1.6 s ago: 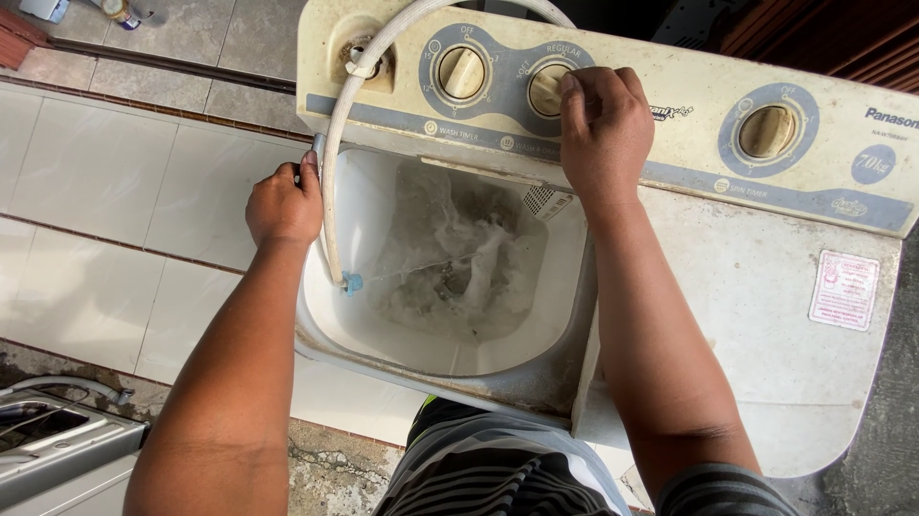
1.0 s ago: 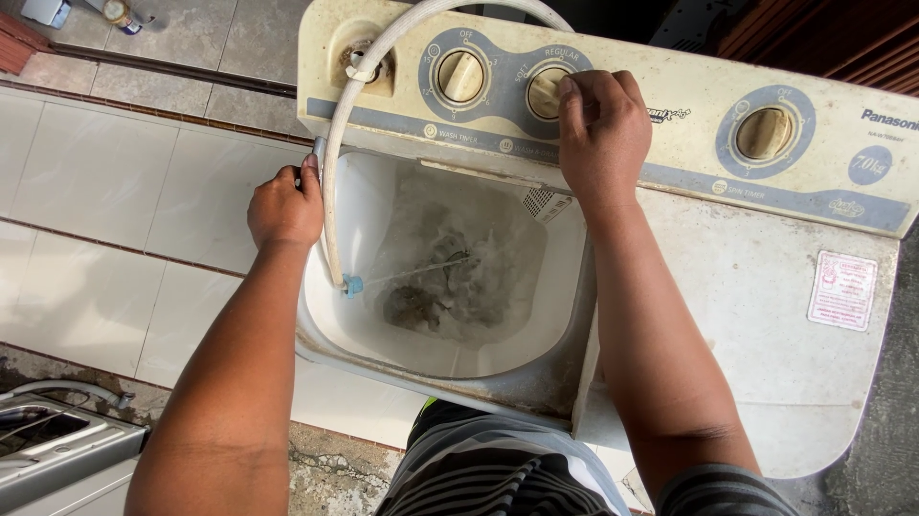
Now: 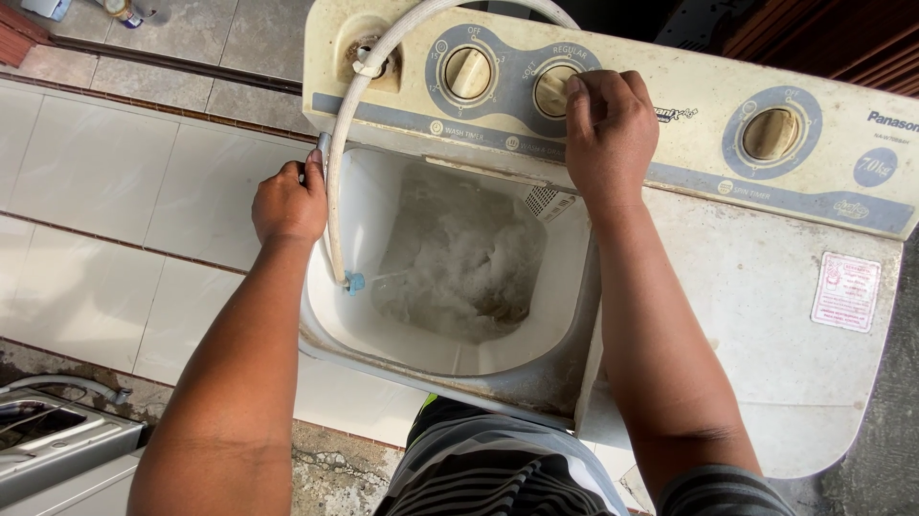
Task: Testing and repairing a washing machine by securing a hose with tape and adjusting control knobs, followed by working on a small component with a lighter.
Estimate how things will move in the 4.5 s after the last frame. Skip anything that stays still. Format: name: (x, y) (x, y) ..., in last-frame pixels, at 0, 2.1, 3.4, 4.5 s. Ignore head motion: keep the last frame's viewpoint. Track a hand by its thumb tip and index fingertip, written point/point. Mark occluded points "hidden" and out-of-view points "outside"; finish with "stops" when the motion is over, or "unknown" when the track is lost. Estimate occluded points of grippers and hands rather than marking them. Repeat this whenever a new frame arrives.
large white washer lid: (758, 331) outside outside outside
rounded inner spin tub cover: hidden hidden (782, 345) (810, 222)
left hand: (313, 154)/(306, 184) (794, 361)/(825, 316) (870, 167)/(802, 128) (743, 206)/(658, 151)
right hand: (578, 84)/(572, 89) outside (788, 421)/(818, 412) (677, 406)/(683, 398)

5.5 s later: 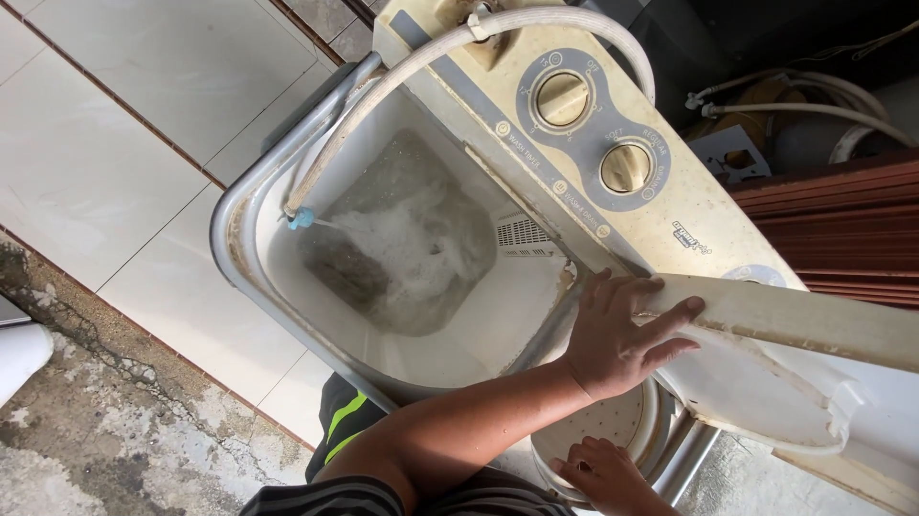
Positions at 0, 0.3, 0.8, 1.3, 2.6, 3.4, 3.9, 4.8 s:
large white washer lid: (818, 344) (822, 346) (846, 356) (860, 363) (902, 395) (900, 390) (918, 398) (906, 391)
left hand: (696, 346)/(696, 305) (699, 347)/(699, 305) (696, 349)/(706, 305) (700, 348)/(708, 302) (712, 354)/(704, 305) (694, 359)/(663, 244) stops
right hand: (552, 465)/(572, 480) (554, 445)/(569, 475) (533, 392)/(515, 391) (530, 405)/(513, 418) (544, 420)/(529, 459) (538, 413)/(536, 460) (533, 421)/(538, 461) (533, 430)/(535, 469)

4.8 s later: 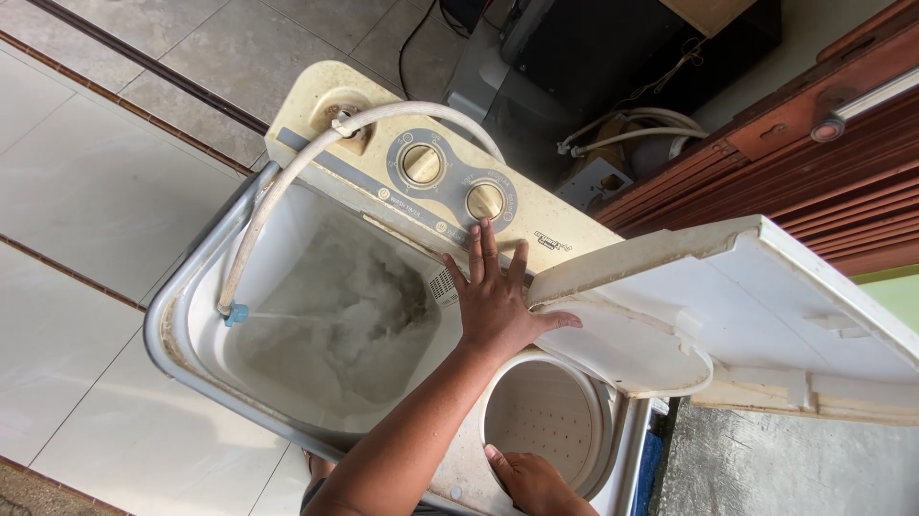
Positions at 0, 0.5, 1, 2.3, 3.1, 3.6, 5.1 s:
cream control knob: (485, 201) (485, 201) (485, 201) (485, 201) (485, 201) (487, 202) (390, 347)
large white washer lid: (747, 312) (752, 331) (732, 437) (538, 428) stops
left hand: (579, 327)/(523, 243) (583, 326)/(535, 250) (592, 374)/(594, 290) (419, 392)/(426, 353) (234, 342)/(210, 321) (230, 333)/(213, 311) outside
right hand: (486, 446)/(501, 487) (532, 441)/(534, 437) (734, 511)/(698, 491) (503, 234)/(515, 222) (485, 227)/(495, 195) (491, 225)/(516, 217) (395, 367)/(393, 385)

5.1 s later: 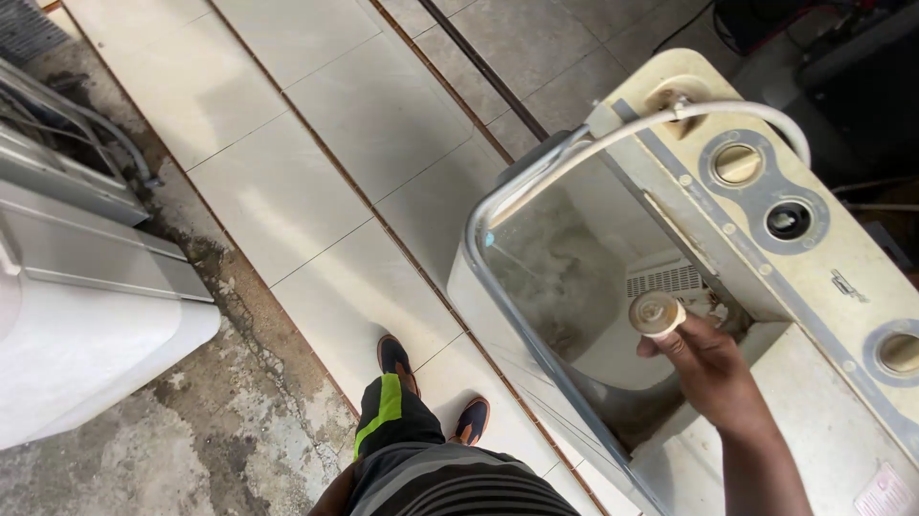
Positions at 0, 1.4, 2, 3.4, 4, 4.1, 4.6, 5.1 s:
cream control knob: (656, 314) outside outside outside outside outside outside outside
left hand: (346, 487)/(335, 483) outside outside outside outside outside outside outside
right hand: (659, 332)/(646, 346) (403, 22)/(424, 32) outside outside outside outside outside outside

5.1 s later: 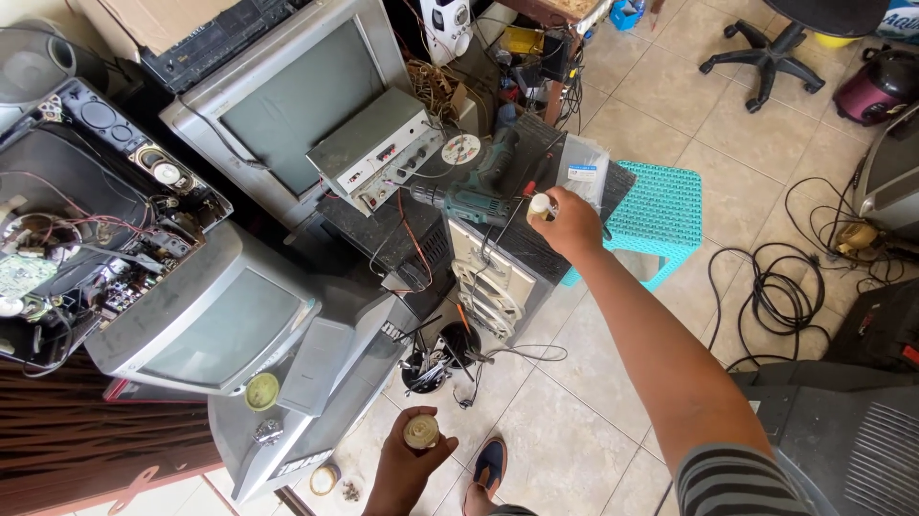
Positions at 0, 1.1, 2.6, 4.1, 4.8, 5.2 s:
cream control knob: (421, 431) outside outside outside outside outside
translucent hot glue stick: (553, 211) outside outside outside outside outside
left hand: (457, 442)/(438, 418) outside outside outside outside outside
right hand: (530, 216)/(544, 202) outside outside outside outside outside

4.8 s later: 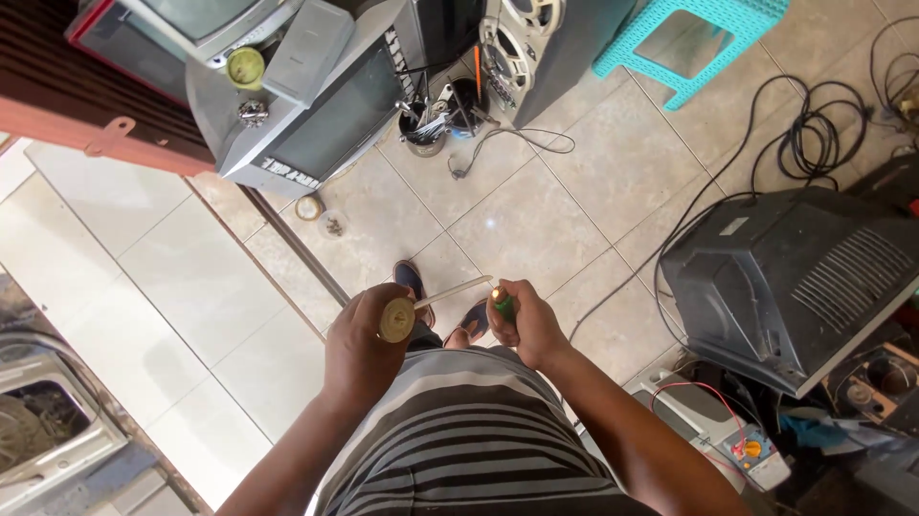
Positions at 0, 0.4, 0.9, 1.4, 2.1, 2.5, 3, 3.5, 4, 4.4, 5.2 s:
cream control knob: (396, 320) (411, 317) (424, 303) (425, 291) (422, 282) (421, 279) (421, 281) (423, 282) (420, 281) stops
translucent hot glue stick: (452, 291) (466, 289) (481, 276) (482, 267) (480, 258) (478, 256) (479, 259) (481, 261) (479, 261) (473, 254) (473, 262)
green lighter: (503, 304) (512, 296) (527, 284) (528, 277) (523, 273) stops
left hand: (416, 319)/(401, 291) (428, 317)/(417, 288) (436, 300)/(432, 274) (435, 291)/(433, 264) (433, 280)/(429, 253) (434, 275)/(429, 249) (437, 278)/(431, 252) (438, 278)/(431, 253) (435, 277)/(429, 252) stops
right hand: (502, 278)/(499, 322) (512, 270)/(506, 314) (532, 260)/(518, 302) (534, 253)/(520, 295) (530, 247)/(517, 290) (531, 245)/(515, 287) (531, 248)/(514, 289) (533, 250)/(515, 293) (533, 249)/(514, 292) (533, 246)/(515, 289) (528, 253)/(510, 295)

